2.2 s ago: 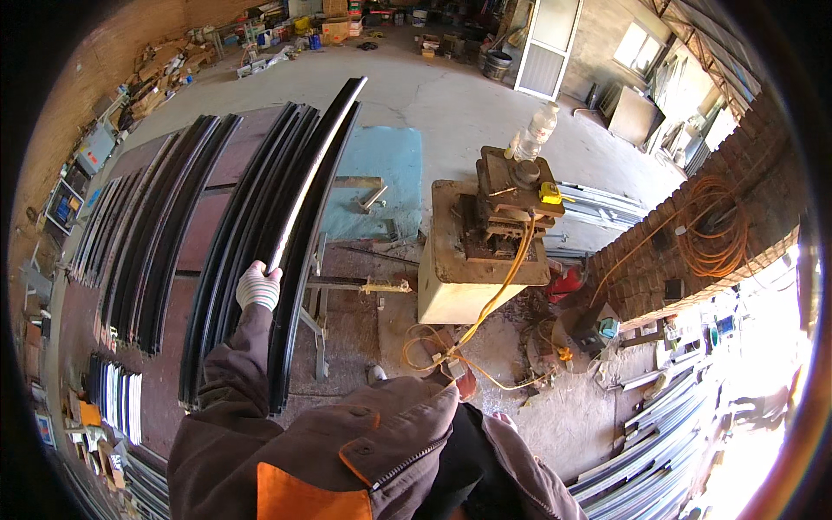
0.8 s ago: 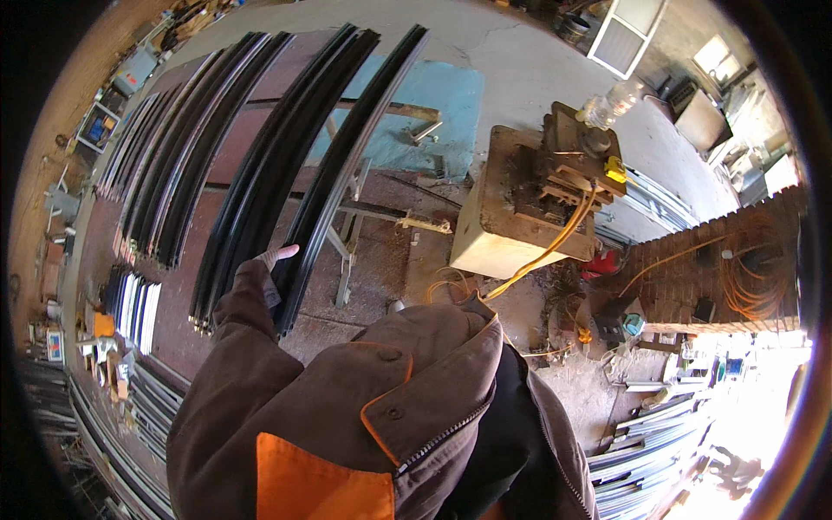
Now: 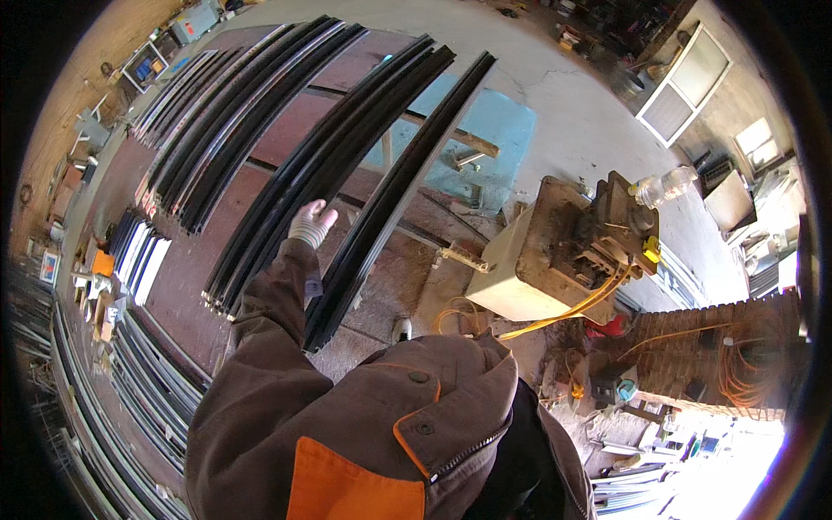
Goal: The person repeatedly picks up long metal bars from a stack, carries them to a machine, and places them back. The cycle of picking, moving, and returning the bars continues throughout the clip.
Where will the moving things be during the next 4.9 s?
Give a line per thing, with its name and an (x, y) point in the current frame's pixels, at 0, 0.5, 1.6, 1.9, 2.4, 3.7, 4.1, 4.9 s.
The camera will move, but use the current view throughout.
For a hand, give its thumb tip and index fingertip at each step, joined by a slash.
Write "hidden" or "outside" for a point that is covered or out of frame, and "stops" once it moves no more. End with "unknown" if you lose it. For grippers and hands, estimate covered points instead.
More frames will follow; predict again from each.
long black metal bar: (331, 175) (357, 138) outside hidden outside outside outside outside
left hand: (334, 213)/(325, 204) (331, 195)/(321, 184) (311, 336)/(284, 342) (422, 452)/(421, 462) (494, 499)/(501, 499) (372, 364)/(374, 358) (384, 346)/(386, 341) (397, 377)/(397, 371)
right hand: (502, 385)/(500, 390) (497, 394)/(494, 399) (519, 435)/(525, 428) outside/(590, 519) outside outside outside outside

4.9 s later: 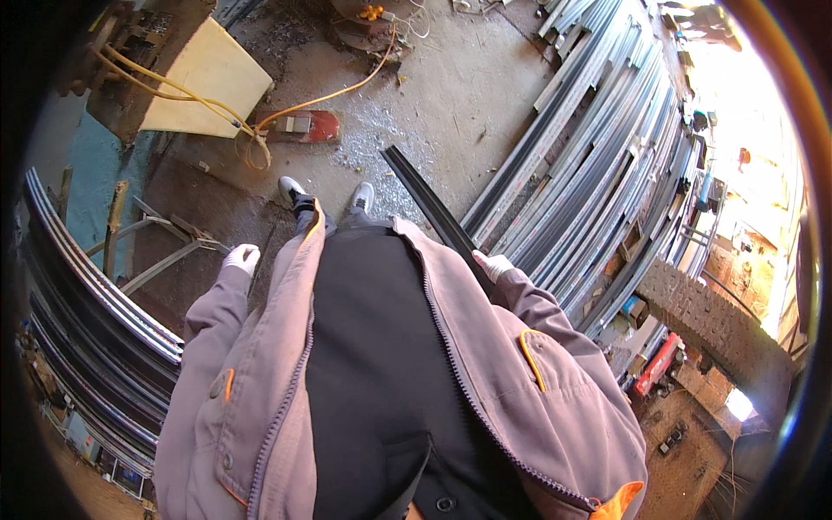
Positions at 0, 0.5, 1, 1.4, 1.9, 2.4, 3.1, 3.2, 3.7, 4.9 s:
long black metal bar: (455, 234) (390, 167) (304, 109) (270, 91) (269, 86) (273, 84) (266, 85) (266, 85) (260, 87) (441, 57)
left hand: (258, 251)/(255, 249) (292, 111)/(285, 114) (230, 47)/(228, 66) (184, 39)/(191, 53) (188, 44)/(190, 69) (204, 51)/(192, 74) (196, 51)/(193, 72) (199, 52)/(195, 74) (183, 45)/(183, 65) outside
right hand: (474, 253)/(484, 266) (468, 236)/(461, 232) (407, 179)/(403, 182) (370, 145)/(383, 160) (382, 146)/(396, 165) (382, 138)/(399, 156) (393, 153)/(410, 168) (390, 151)/(407, 167) (365, 137)/(385, 152) (452, 145)/(472, 140)

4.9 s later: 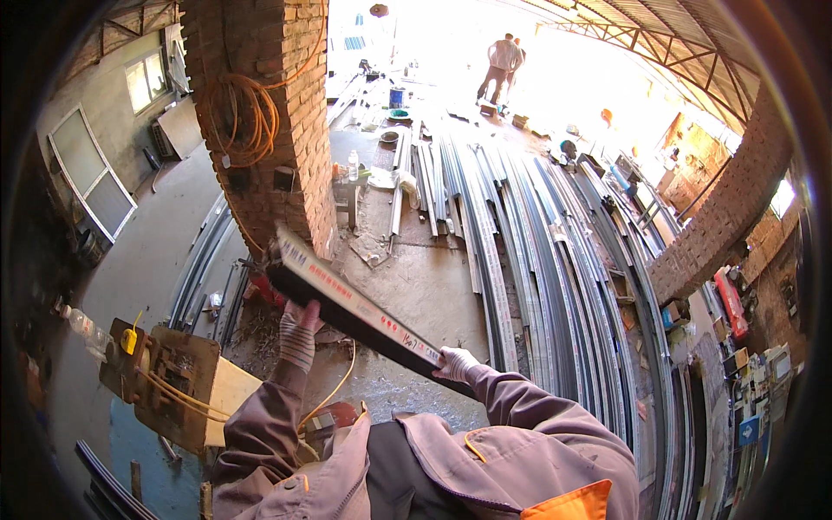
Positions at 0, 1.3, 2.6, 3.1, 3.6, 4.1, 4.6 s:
long black metal bar: (383, 331) (381, 376) (318, 393) (300, 387) (297, 386) (292, 386) (289, 382)
left hand: (312, 307)/(309, 295) (343, 373)/(365, 371) (216, 377)/(246, 386) (209, 371)/(234, 388) (217, 375)/(235, 390) (212, 374)/(229, 386) (213, 366)/(223, 379)
right hand: (434, 376)/(444, 362) (436, 406)/(424, 401) (450, 393)/(455, 400) (441, 392)/(446, 398) (448, 397)/(449, 399) (438, 395)/(443, 400) (395, 394)/(404, 398)

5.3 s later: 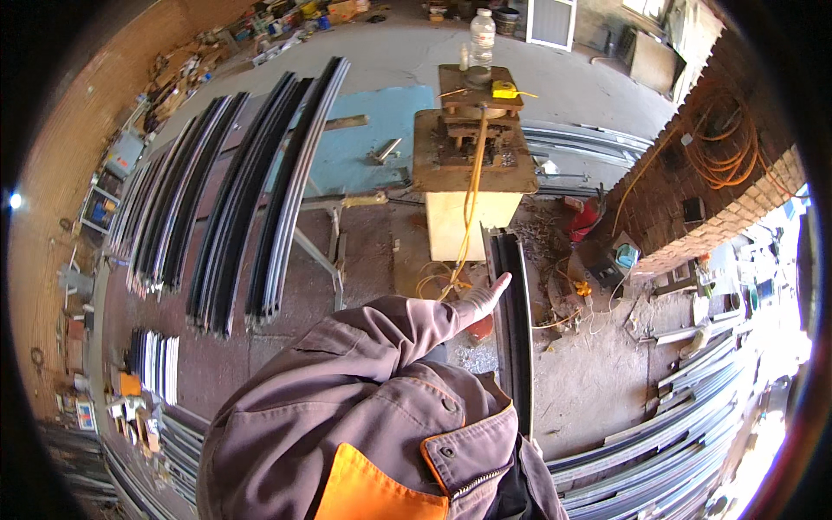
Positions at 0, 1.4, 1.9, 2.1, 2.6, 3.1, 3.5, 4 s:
long black metal bar: (516, 344) (320, 309) (291, 225) (283, 194) (292, 163) (300, 153) (294, 165) (294, 165)
long black metal bar: (247, 201) (247, 201) (247, 201) (247, 201) (247, 201) (247, 201) (247, 201) (268, 186)
left hand: (509, 273)/(500, 276) (286, 417)/(250, 400) (269, 376)/(233, 360) (264, 332)/(226, 316) (279, 286)/(241, 272) (272, 281)/(250, 280) (255, 258)/(244, 248) (257, 240)/(246, 239)
right hand: (526, 436)/(522, 443) (349, 211)/(337, 210) (304, 182)/(314, 187) (295, 154)/(303, 167) (301, 139)/(314, 148) (301, 139)/(315, 151) (326, 169)/(336, 182) (361, 185)/(371, 192)

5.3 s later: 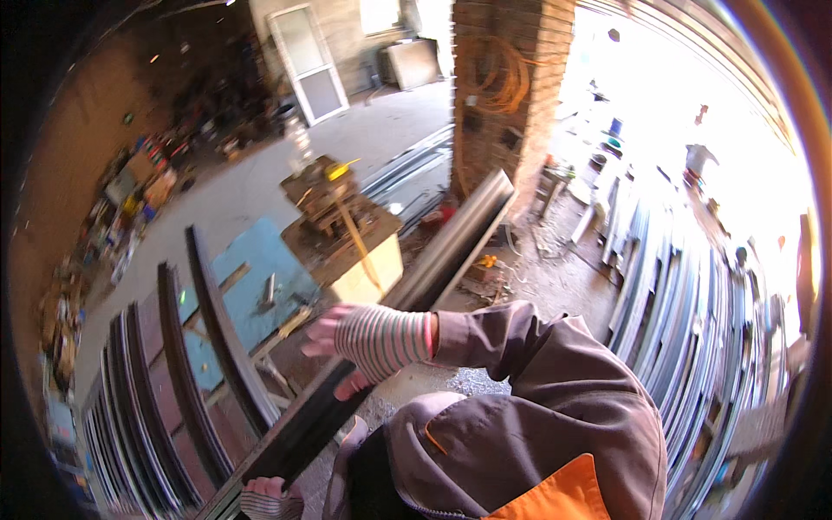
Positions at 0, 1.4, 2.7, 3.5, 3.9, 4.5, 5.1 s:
long black metal bar: (364, 364) (566, 432) hidden (564, 428) (512, 360) (445, 323) (446, 320)
left hand: (294, 484)/(277, 484) (398, 451)/(393, 457) (397, 447)/(394, 449) (417, 429)/(413, 431) (438, 353)/(432, 350) (383, 235)/(383, 249) (385, 252)/(373, 266)
right hand: (349, 393)/(322, 352) (582, 420)/(590, 435) unknown

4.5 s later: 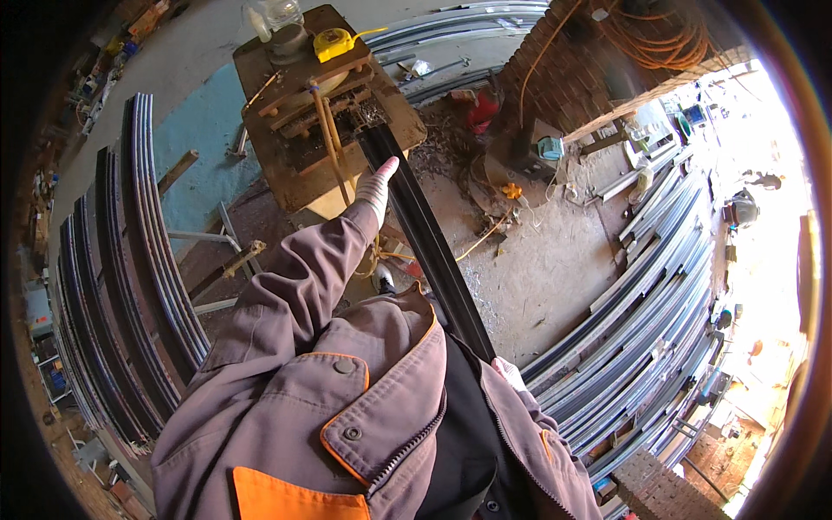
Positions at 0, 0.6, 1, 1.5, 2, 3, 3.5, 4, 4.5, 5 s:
long black metal bar: (435, 260) (431, 247) (431, 244) (432, 239) (429, 238) (482, 247) (659, 387) (558, 373) (508, 325) (460, 280)
left hand: (393, 156)/(387, 162) (388, 166)/(367, 170) (390, 170)/(368, 176) (391, 173)/(369, 175) (387, 166)/(371, 169) (470, 191)/(453, 181) (518, 321)/(513, 323) (517, 303)/(523, 313) (494, 306)/(491, 317) (405, 178)/(403, 201)
right hand: (493, 361)/(492, 370) (496, 368)/(498, 380) (505, 369)/(507, 382) (509, 373)/(512, 387) (506, 368)/(510, 381) (491, 318)/(508, 311) (659, 391)/(660, 385) (598, 461)/(598, 435) (542, 423)/(554, 410) (510, 375)/(509, 379)

